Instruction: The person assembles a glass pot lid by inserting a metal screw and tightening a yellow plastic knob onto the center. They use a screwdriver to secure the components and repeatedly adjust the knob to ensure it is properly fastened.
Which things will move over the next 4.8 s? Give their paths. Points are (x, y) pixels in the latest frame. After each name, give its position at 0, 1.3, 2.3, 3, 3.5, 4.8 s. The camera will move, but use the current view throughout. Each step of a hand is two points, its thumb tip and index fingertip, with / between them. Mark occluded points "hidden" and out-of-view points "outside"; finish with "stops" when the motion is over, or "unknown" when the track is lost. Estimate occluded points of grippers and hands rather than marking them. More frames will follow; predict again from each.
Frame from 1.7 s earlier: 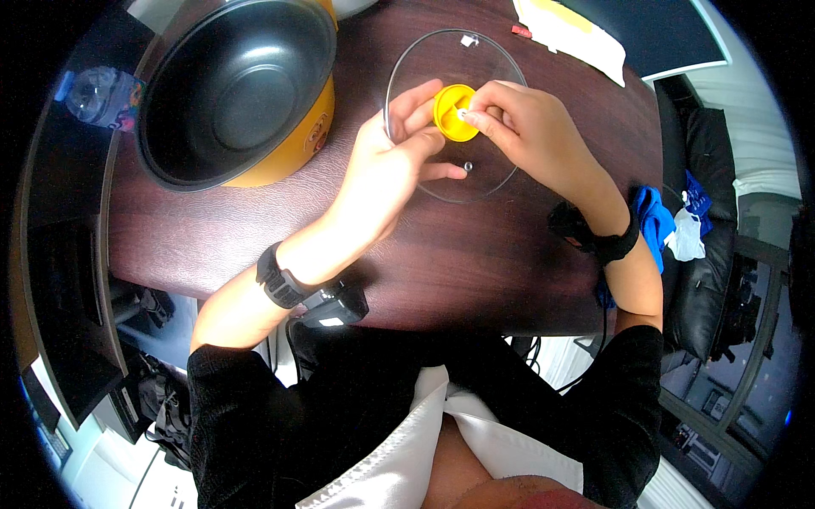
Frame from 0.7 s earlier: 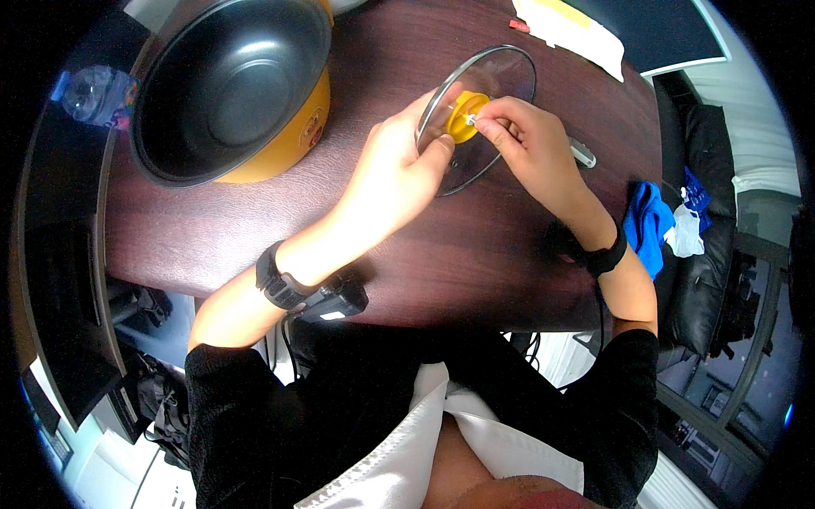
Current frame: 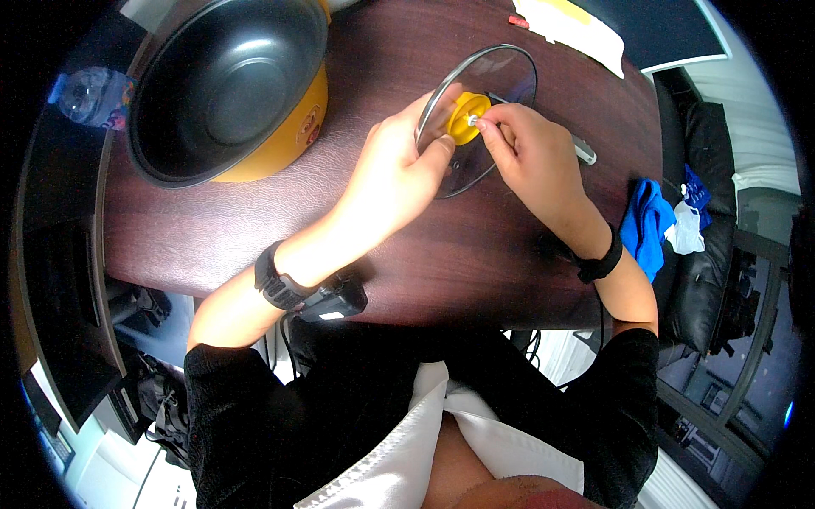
glass pot lid: (476, 121) (477, 122) (482, 128) (482, 134) (482, 134) (497, 120)
yellow plastic knob: (467, 117) (468, 119) (471, 124) (471, 127) (470, 128) (469, 94)
left hand: (445, 138)/(453, 92) (444, 142)/(454, 90) (452, 148)/(472, 95) (452, 151)/(470, 102) (447, 155)/(468, 104) (449, 147)/(490, 90)
right hand: (482, 124)/(490, 121) (479, 130)/(489, 124) (478, 137)/(490, 131) (479, 142)/(491, 137) (479, 141)/(491, 136) (477, 132)/(486, 129)

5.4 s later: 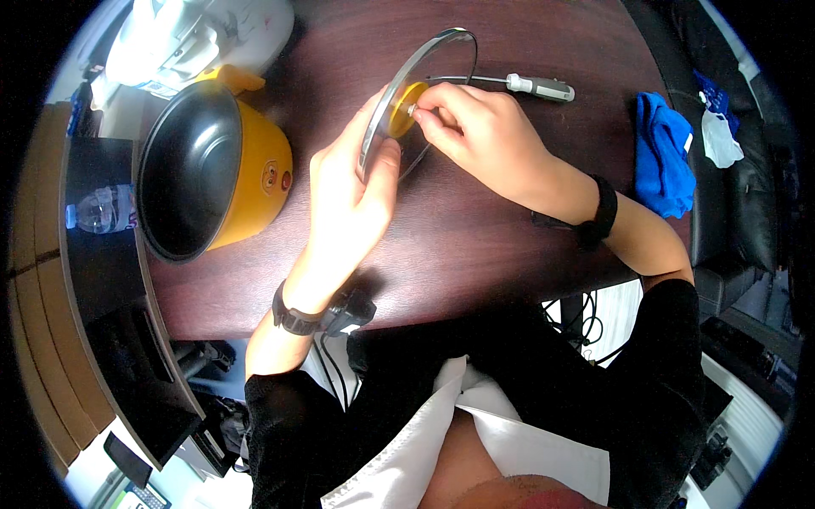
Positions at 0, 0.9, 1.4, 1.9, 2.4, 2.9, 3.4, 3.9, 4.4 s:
yellow plastic knob: (405, 109) (400, 109) (398, 109) (399, 112) (402, 114) (414, 114) (420, 115) stops
left hand: (384, 145)/(391, 89) (381, 143)/(386, 86) (383, 143)/(386, 83) (381, 144)/(381, 88) (387, 148)/(386, 88) (394, 150)/(399, 89) (399, 152)/(411, 95) stops
right hand: (417, 120)/(431, 113) (407, 118)/(425, 114) (406, 114)/(426, 113) (411, 119)/(424, 115) (412, 119)/(429, 118) (420, 122)/(425, 121) (426, 121)/(426, 119) (427, 119)/(427, 122) (428, 120)/(430, 131)

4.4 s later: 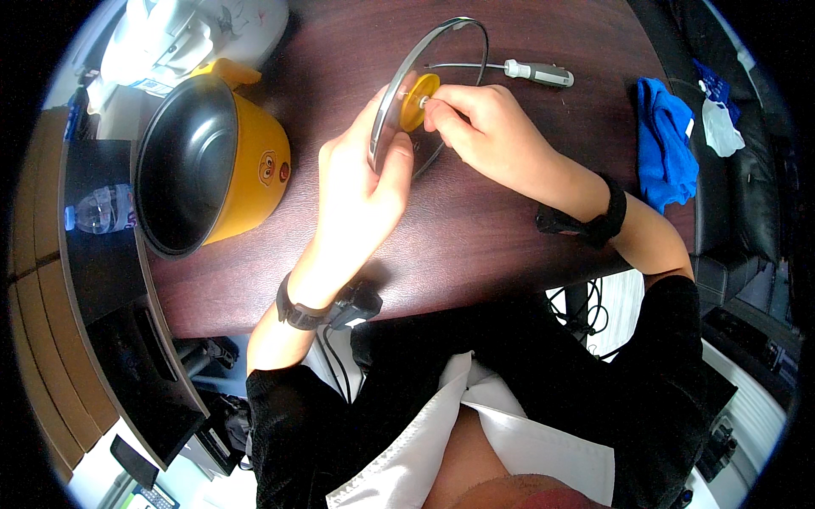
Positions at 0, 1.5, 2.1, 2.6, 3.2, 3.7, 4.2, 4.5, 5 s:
right hand: (426, 107)/(429, 119) (423, 112)/(443, 110) (426, 108)/(428, 121) (432, 99)/(423, 125) (434, 94)/(429, 125) (428, 111)/(443, 103) (426, 110)/(436, 105) stops

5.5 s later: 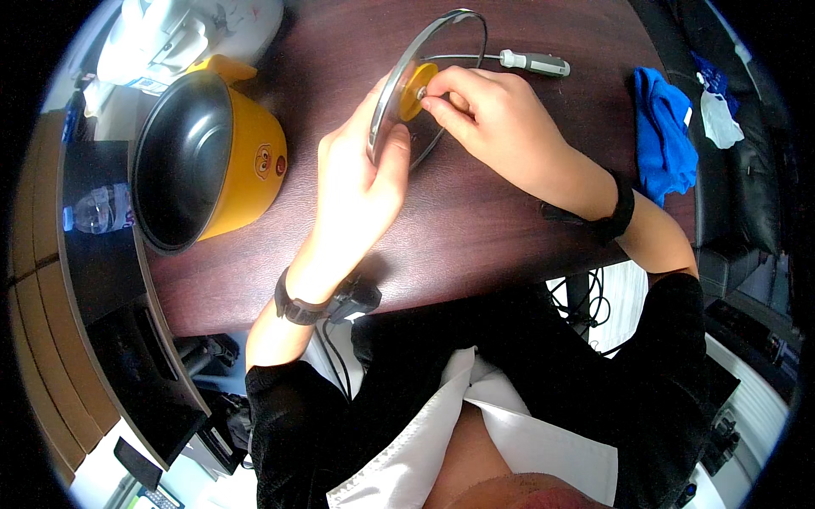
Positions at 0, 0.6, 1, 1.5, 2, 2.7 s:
right hand: (427, 101)/(440, 97) (426, 94)/(433, 124) (428, 107)/(441, 96) (422, 103)/(438, 94) (416, 97)/(428, 106) (425, 105)/(441, 100)

